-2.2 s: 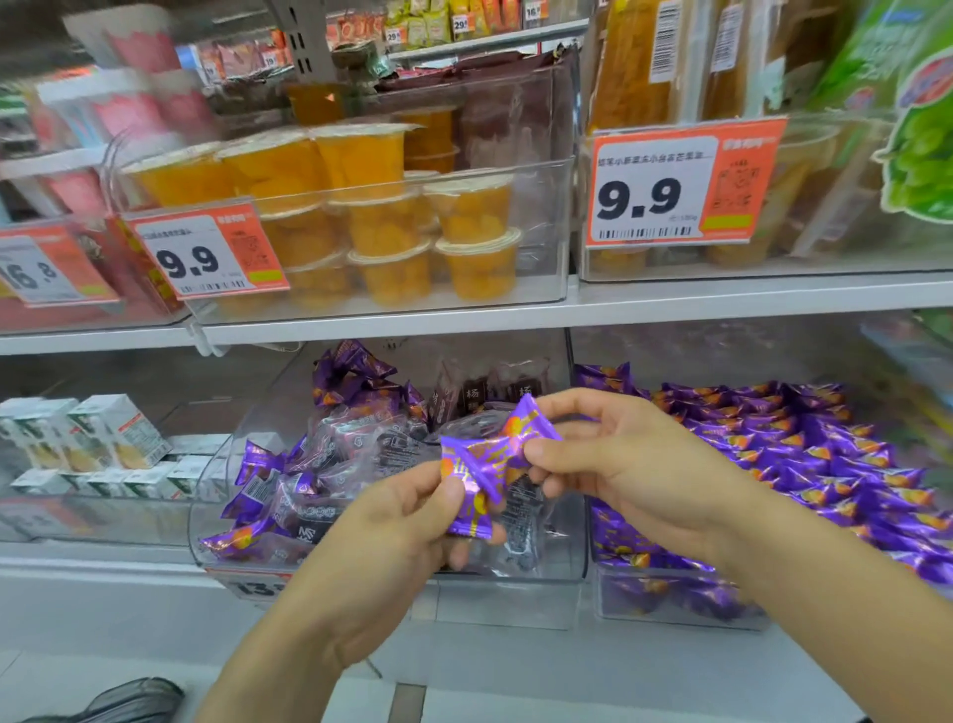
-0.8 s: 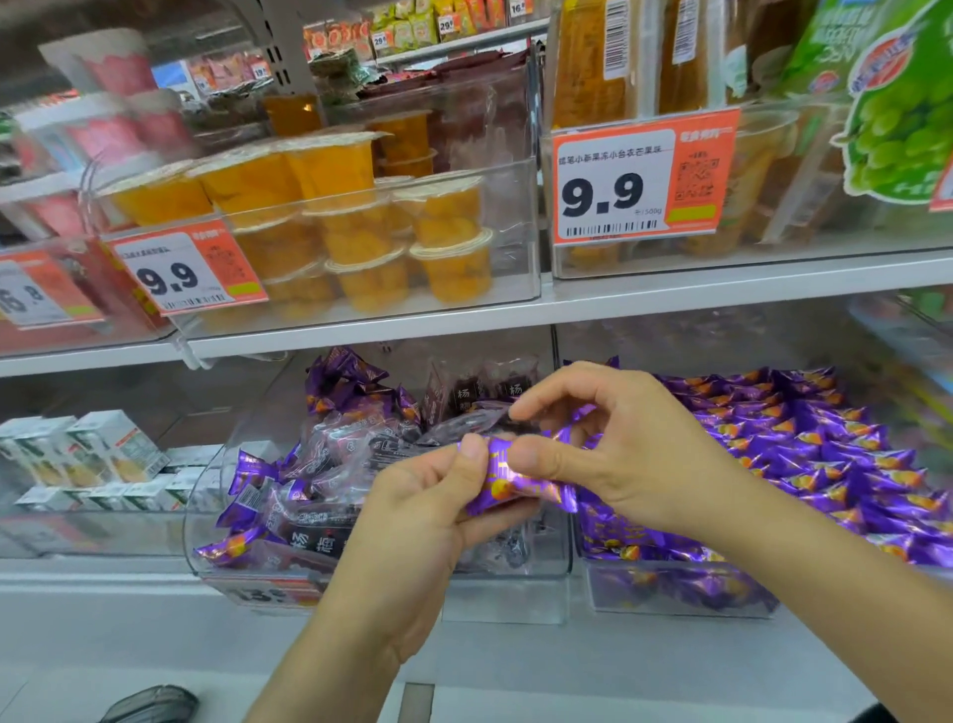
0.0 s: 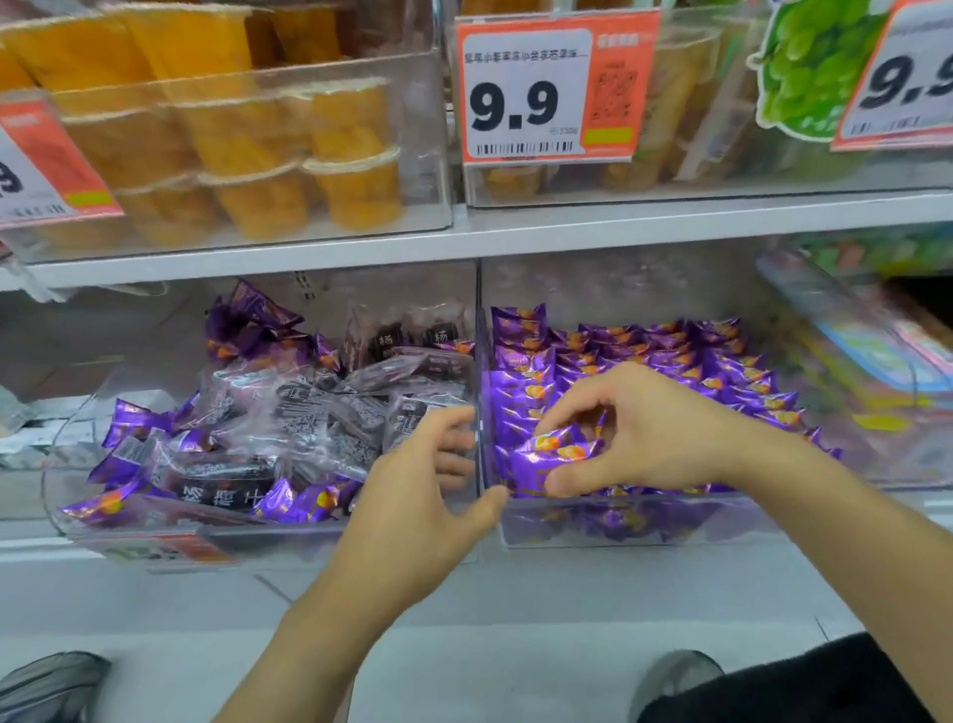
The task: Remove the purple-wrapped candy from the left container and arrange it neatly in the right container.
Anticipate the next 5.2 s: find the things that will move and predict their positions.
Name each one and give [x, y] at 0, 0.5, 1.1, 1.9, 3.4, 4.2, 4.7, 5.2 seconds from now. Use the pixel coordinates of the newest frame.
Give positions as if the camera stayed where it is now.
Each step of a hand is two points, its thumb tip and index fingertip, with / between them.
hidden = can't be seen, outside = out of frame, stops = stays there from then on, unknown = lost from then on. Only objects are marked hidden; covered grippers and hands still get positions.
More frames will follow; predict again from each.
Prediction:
purple-wrapped candy: [548, 467] [539, 478] [537, 491] [537, 491] hidden hidden hidden hidden
purple-wrapped candy: [554, 446] [541, 462] [534, 466] [532, 472] hidden hidden hidden hidden
purple-wrapped candy: [137, 422] [137, 422] [137, 422] [137, 422] [116, 430] [79, 404] [225, 438] [366, 400]
purple-wrapped candy: hidden hidden hidden hidden hidden [111, 437] [246, 397] [443, 338]
left hand: [509, 498]/[482, 417] [504, 491]/[483, 424] [501, 488]/[480, 424] [500, 487]/[482, 423] [118, 446]/[137, 404] [89, 422]/[87, 380] [187, 418]/[202, 390] [357, 423]/[360, 381]
right hand: [542, 487]/[534, 445] [555, 476]/[554, 451] [553, 453]/[567, 460] [532, 434]/[518, 408] [256, 495]/[247, 474] [185, 439]/[181, 405] [235, 451]/[238, 390] [423, 368]/[395, 334]

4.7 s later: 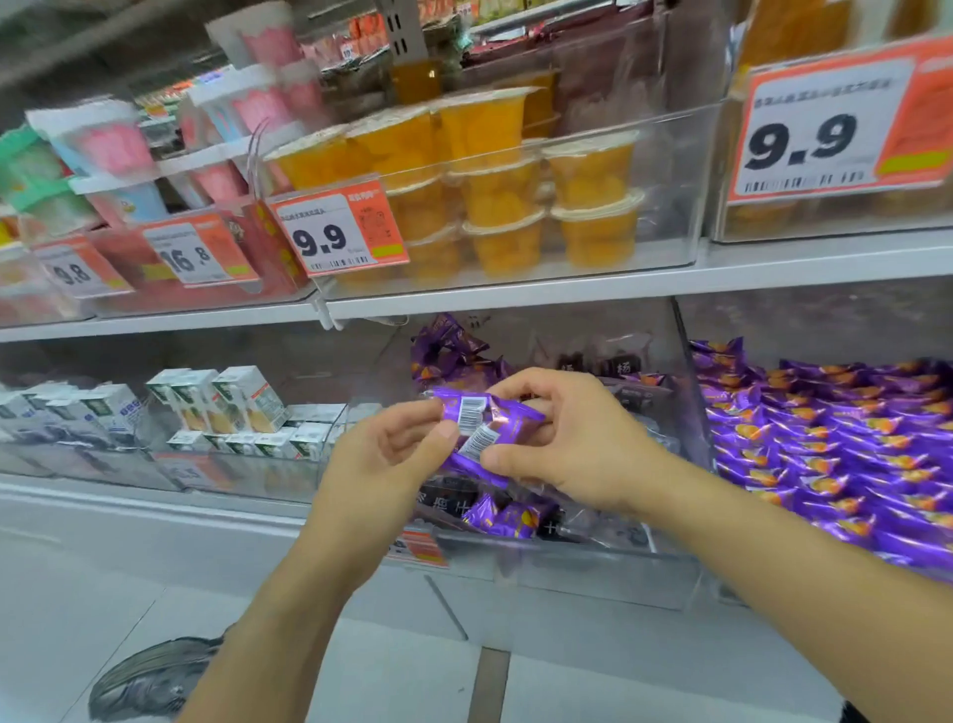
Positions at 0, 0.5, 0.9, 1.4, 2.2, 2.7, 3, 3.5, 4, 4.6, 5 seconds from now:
purple-wrapped candy: [474, 450] [617, 426] [675, 417] [663, 420] [739, 436] [778, 397] [849, 349] [783, 358] [779, 361] [781, 361] [773, 360]
purple-wrapped candy: [491, 416] [694, 372] [741, 395] [749, 398] [753, 412] [769, 390] [837, 338] [778, 350] [773, 354] [775, 355] [767, 354]
left hand: [453, 431]/[450, 407] [604, 449]/[598, 409] [691, 467]/[656, 393] [709, 433]/[668, 418] [730, 416]/[723, 404] [753, 387]/[728, 371] [736, 468]/[717, 412] [730, 469]/[702, 409] stops
right hand: [483, 463]/[484, 409] [667, 401]/[646, 366] [750, 395]/[730, 352] [761, 416]/[766, 388] [770, 453]/[744, 402] [760, 445]/[747, 378] [826, 371]/[840, 331] [760, 371]/[776, 339] [764, 371]/[793, 349] [766, 376]/[785, 338] [760, 377]/[774, 354]

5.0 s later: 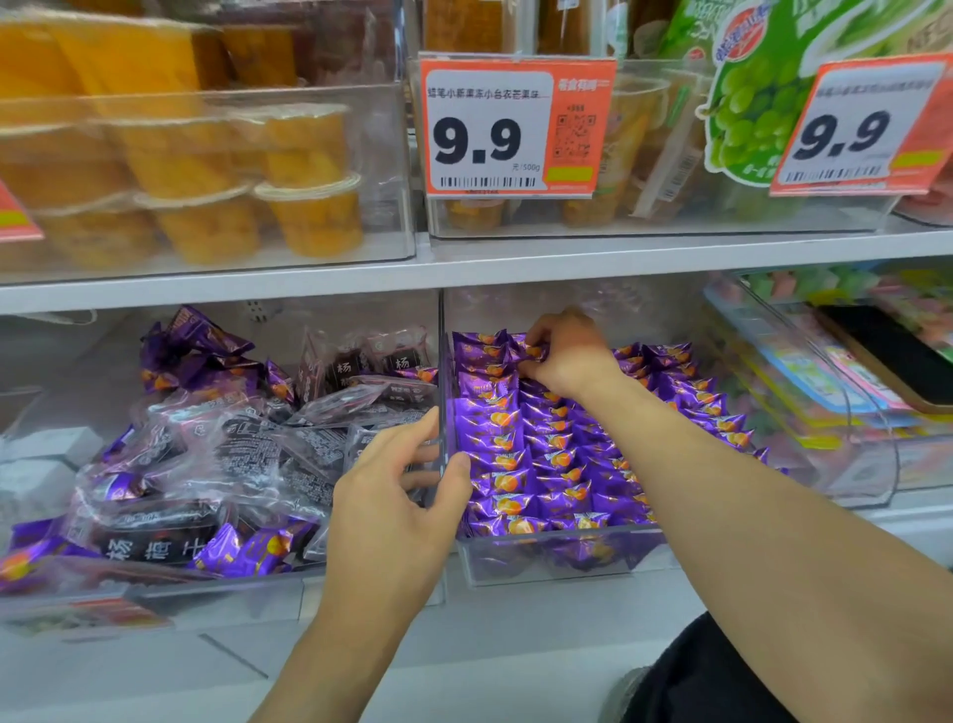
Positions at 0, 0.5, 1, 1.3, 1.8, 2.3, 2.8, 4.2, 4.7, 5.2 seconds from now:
purple-wrapped candy: [526, 344] hidden hidden hidden hidden hidden hidden [549, 347] [549, 347] hidden
purple-wrapped candy: hidden hidden hidden hidden hidden hidden [313, 403] [400, 436] [441, 415] [533, 339]
purple-wrapped candy: hidden hidden hidden hidden [232, 362] [228, 397] [409, 429] [494, 378] [470, 438] [543, 352]
left hand: [462, 459]/[445, 404] [472, 459]/[444, 405] [237, 427]/[226, 403] [248, 439]/[245, 430] [244, 437]/[248, 422] [228, 427]/[187, 404] [319, 447]/[327, 439] [396, 434]/[403, 417] [444, 392]/[455, 406] [482, 423]/[434, 377]
right hand: [520, 366]/[531, 344] [519, 343]/[524, 339] [273, 423]/[280, 402] [246, 377]/[261, 340] [209, 343]/[204, 324] [230, 362]/[222, 358] [429, 404]/[428, 384] [477, 419]/[480, 371] [456, 503]/[468, 408] [539, 384]/[542, 345]

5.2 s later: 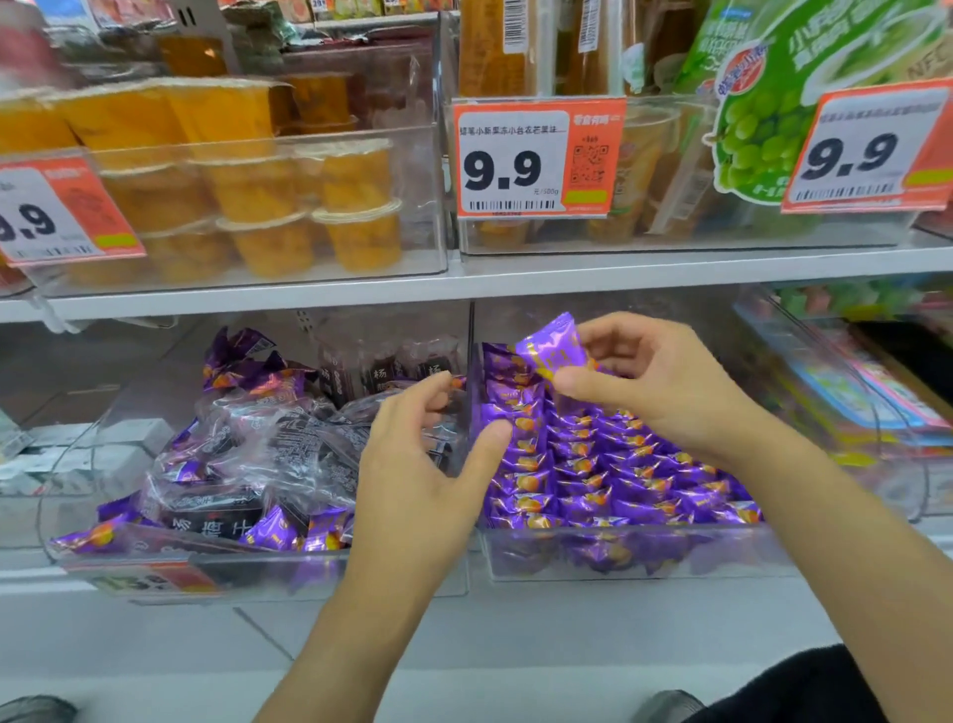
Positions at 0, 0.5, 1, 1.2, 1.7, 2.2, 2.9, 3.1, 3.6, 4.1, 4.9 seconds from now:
purple-wrapped candy: [552, 346] [561, 379] [566, 382] [567, 379] [564, 389] [564, 389] [563, 391] [562, 392] hidden hidden hidden
purple-wrapped candy: hidden hidden hidden hidden hidden hidden hidden hidden hidden [244, 356] [237, 380]
left hand: [503, 420]/[461, 379] [484, 467]/[470, 426] [483, 466]/[470, 422] [483, 465]/[470, 420] [481, 467]/[472, 421] [487, 465]/[472, 421] [486, 463]/[471, 420] [485, 463]/[470, 421] [358, 418]/[362, 414] [271, 382]/[228, 346] [266, 402]/[246, 383]
right hand: [556, 387]/[562, 352] [561, 402]/[560, 368] [574, 399]/[562, 366] [576, 392]/[566, 362] [569, 401]/[550, 363] [574, 406]/[564, 372] [580, 394]/[569, 382] [579, 394]/[570, 381] [459, 412]/[459, 408] [256, 384]/[271, 349] [235, 425]/[260, 386]

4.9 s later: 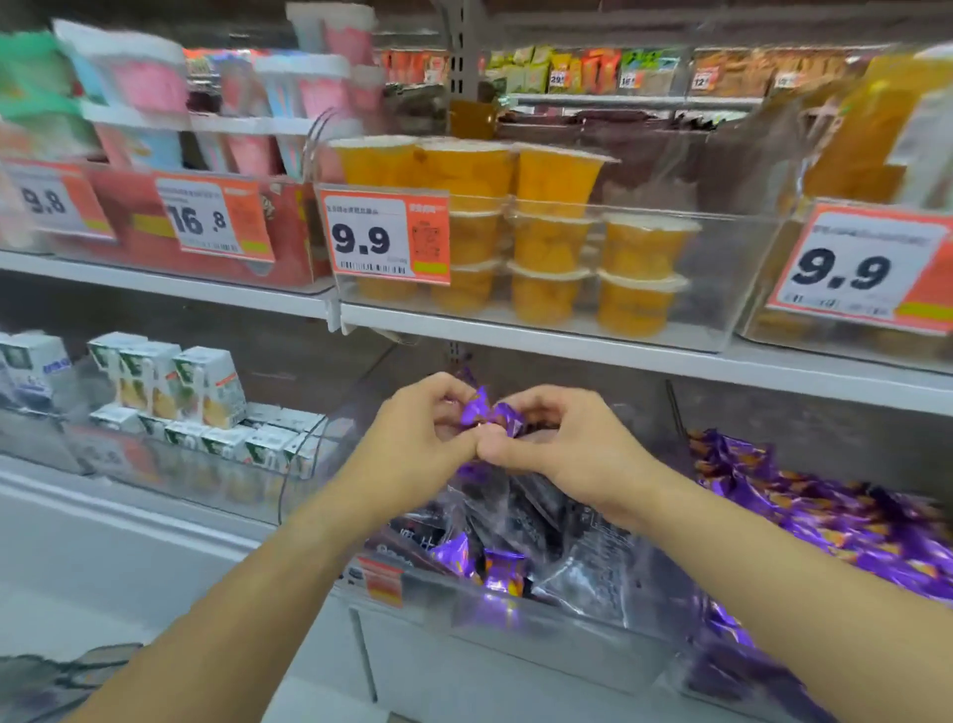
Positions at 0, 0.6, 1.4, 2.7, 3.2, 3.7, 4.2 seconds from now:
purple-wrapped candy: [475, 408] [693, 574] [725, 593] [787, 613] [806, 614] [884, 602] [853, 519]
purple-wrapped candy: [505, 419] [824, 541] [835, 578] [866, 549] [831, 583] [899, 574] [857, 504]
left hand: [496, 436]/[482, 413] [679, 529]/[705, 564] [788, 646]/[727, 570] [808, 576]/[831, 595] [825, 562]/[812, 572] [889, 588]/[895, 562] [722, 582]/[735, 512]
right hand: [475, 453]/[490, 419] [792, 534]/[791, 529] [862, 614]/[808, 515] [920, 563]/[837, 518] [888, 624]/[839, 554] [865, 654]/[834, 544] [836, 543]/[841, 501]

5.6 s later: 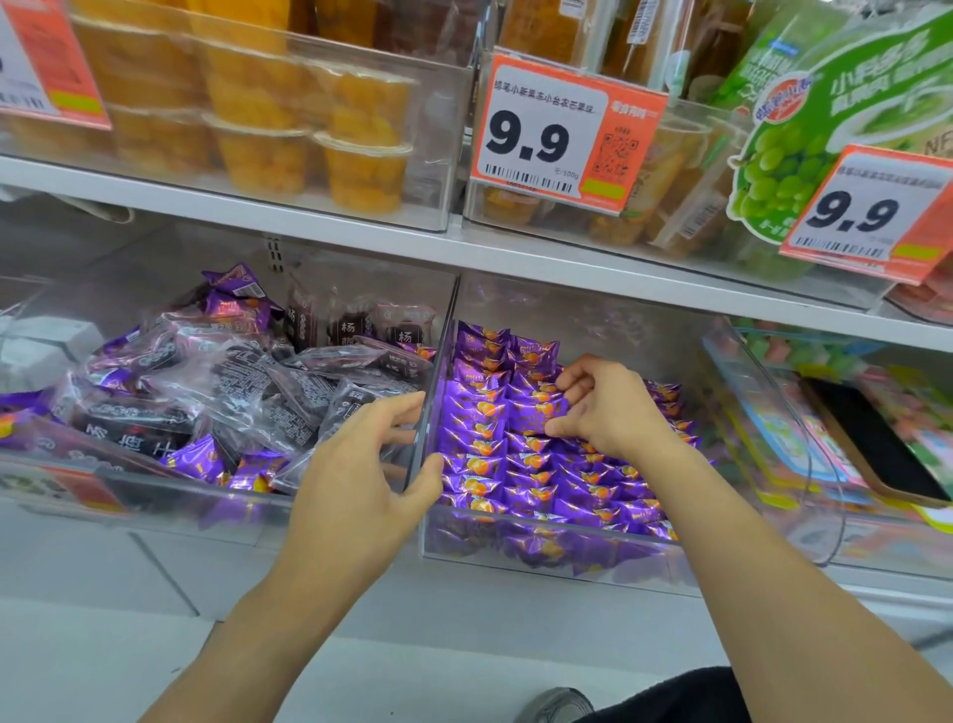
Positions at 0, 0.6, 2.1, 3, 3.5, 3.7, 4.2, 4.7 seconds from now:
purple-wrapped candy: hidden hidden [91, 374] [211, 426] [209, 441] [209, 449] [201, 347] [387, 301]
purple-wrapped candy: [198, 459] [198, 459] [198, 459] [198, 459] [198, 459] [217, 467] [209, 406] [287, 366]
left hand: [441, 461]/[435, 395] [440, 462]/[433, 398] [111, 388]/[113, 346] [209, 423]/[201, 422] [213, 449]/[223, 439] [197, 464]/[208, 449] [182, 366]/[202, 363] [271, 367]/[284, 365]
right hand: [545, 436]/[560, 395] [546, 418]/[553, 404] [219, 452]/[219, 409] [220, 414]/[223, 367] [290, 345]/[287, 344] [268, 388]/[267, 376] [218, 304]/[236, 345] [408, 307]/[406, 295]

